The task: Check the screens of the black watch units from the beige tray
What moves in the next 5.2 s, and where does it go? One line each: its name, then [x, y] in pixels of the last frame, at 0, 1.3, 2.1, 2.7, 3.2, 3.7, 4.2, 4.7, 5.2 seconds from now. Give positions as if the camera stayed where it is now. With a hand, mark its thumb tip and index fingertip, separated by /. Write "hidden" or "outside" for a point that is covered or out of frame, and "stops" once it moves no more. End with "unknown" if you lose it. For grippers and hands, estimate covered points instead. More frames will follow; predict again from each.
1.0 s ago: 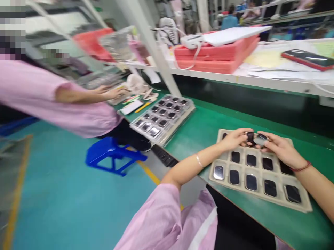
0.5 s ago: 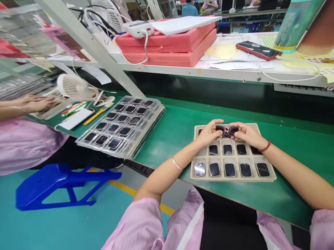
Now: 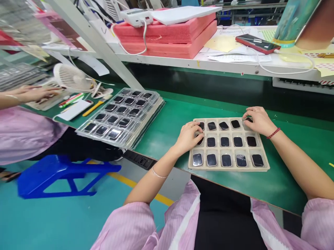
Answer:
black square watch unit: [211, 142] [221, 124] [220, 126] stops
black square watch unit: [224, 142] [230, 123] [235, 127] [233, 126] stops
left hand: [203, 135]/[203, 133] [222, 122]/[222, 114] [220, 125]/[224, 123] [222, 126]/[223, 123] [222, 126]/[224, 123] [222, 122]/[223, 122] [217, 125]/[221, 119] [221, 126]/[222, 118] [219, 121]/[223, 120]
right hand: [244, 121]/[243, 121] [231, 125]/[227, 120] [231, 123]/[229, 124] [228, 126]/[226, 124] [228, 127]/[226, 125] [229, 124]/[227, 125] [229, 129]/[226, 124] [229, 130]/[224, 123] [230, 124]/[226, 124]

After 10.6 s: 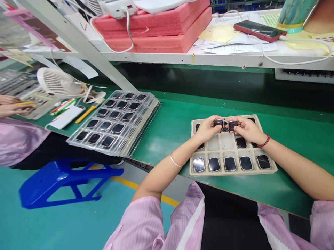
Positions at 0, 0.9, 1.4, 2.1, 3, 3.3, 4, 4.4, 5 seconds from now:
right hand: [234, 129]/[226, 122] [232, 125]/[228, 125] [232, 130]/[228, 125] [233, 131]/[225, 123] [231, 130]/[229, 127] [231, 129]/[230, 128] [232, 131]/[229, 127] [236, 132]/[228, 124] [233, 131]/[227, 123]

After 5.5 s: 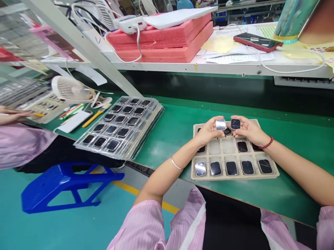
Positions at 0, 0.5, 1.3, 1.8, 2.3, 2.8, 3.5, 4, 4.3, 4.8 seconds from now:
black square watch unit: [221, 125] [217, 122] [222, 127] [222, 128] [222, 128] [221, 130] [222, 128] [241, 160] hidden [213, 123]
black square watch unit: [235, 124] [241, 118] [237, 128] [236, 129] [236, 129] [236, 131] [236, 129] [237, 129] [235, 130] hidden
left hand: [225, 133]/[224, 118] [213, 113]/[224, 125] [224, 132]/[226, 122] [224, 132]/[226, 123] [226, 132]/[226, 124] [226, 131]/[226, 127] [223, 133]/[226, 123] [222, 177]/[255, 159] unknown
right hand: [233, 130]/[231, 119] [245, 112]/[232, 122] [233, 134]/[231, 126] [233, 134]/[231, 128] [233, 133]/[230, 127] [233, 132]/[230, 129] [233, 136]/[230, 128] [233, 135]/[230, 128] [236, 126]/[230, 122] unknown

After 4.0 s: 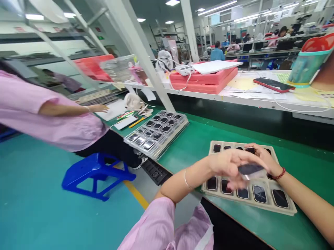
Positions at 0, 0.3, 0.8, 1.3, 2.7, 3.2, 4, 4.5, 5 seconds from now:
black square watch unit: [252, 170] outside [234, 141] [236, 150] [226, 154] [233, 145] [235, 142] [237, 147] [239, 147]
black square watch unit: [250, 151] [249, 151] outside [268, 172] hidden [247, 146] [246, 144] [243, 148] [244, 148]
left hand: [236, 177]/[263, 174] outside [232, 148]/[235, 136] [241, 154]/[240, 146] [217, 165]/[234, 147] [238, 150]/[239, 144] [237, 146]/[238, 137] [241, 149]/[240, 140] [241, 150]/[240, 141]
right hand: [246, 156]/[244, 149] [250, 147]/[244, 144] unknown

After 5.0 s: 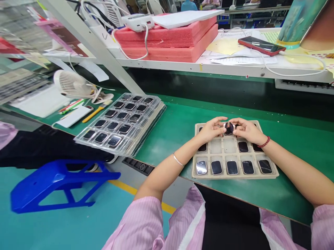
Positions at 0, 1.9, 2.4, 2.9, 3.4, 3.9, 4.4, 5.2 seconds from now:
black square watch unit: [226, 127] [214, 147] stops
black square watch unit: [232, 128] [227, 145] stops
black square watch unit: [243, 147] [243, 147] [243, 147] [243, 147] [234, 131] [226, 126] stops
black square watch unit: [257, 147] [257, 147] [257, 147] [257, 147] [253, 137] [241, 125] [242, 125] [241, 128]
left hand: [228, 130]/[226, 120] [221, 134]/[216, 138] [222, 134]/[214, 137] [240, 143]/[238, 142] [238, 133]/[237, 129] [227, 124]/[229, 118] [229, 125]/[230, 122] [228, 131]/[231, 123]
right hand: [231, 133]/[227, 125] [236, 149]/[229, 147] unknown

